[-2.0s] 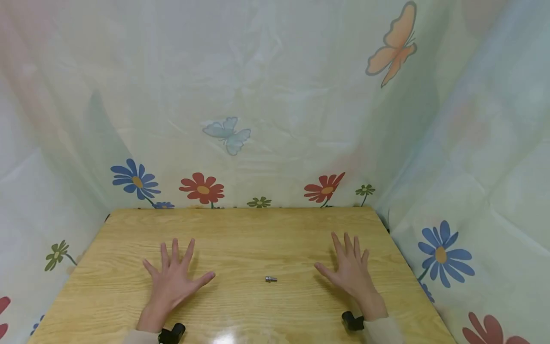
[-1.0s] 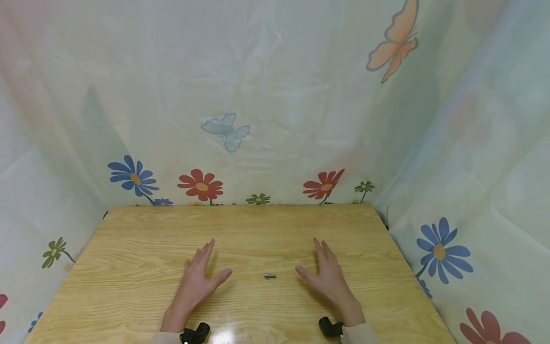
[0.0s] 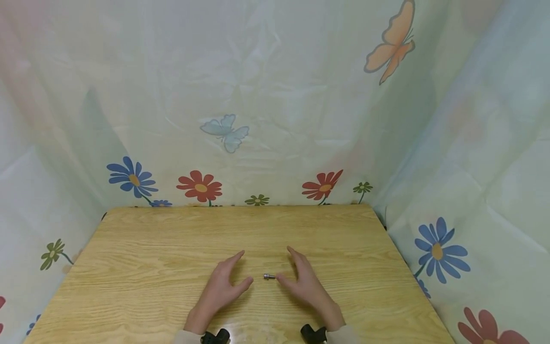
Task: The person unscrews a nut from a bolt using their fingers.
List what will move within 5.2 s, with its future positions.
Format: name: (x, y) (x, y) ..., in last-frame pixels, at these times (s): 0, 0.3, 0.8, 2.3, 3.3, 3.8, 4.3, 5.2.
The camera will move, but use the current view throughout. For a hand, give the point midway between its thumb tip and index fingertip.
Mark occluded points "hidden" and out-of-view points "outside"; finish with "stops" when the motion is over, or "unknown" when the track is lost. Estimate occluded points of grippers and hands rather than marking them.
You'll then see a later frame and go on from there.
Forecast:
left hand: (260, 264) (265, 266) (269, 266) (276, 277) stops
right hand: (295, 260) (289, 264) (286, 269) (282, 278) (279, 277) stops

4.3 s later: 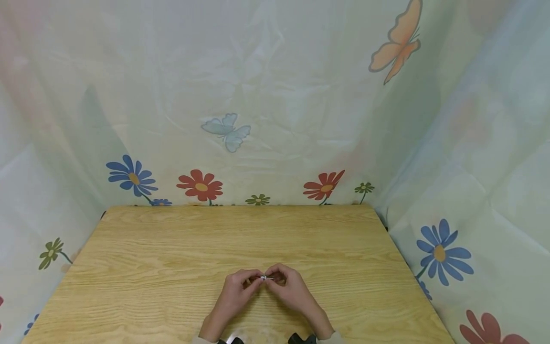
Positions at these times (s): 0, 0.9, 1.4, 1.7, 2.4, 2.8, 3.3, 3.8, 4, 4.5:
right hand: (276, 279) (277, 277) (276, 276) (278, 274) (278, 272) (276, 276) (276, 276) (278, 271) (279, 268) (276, 276)

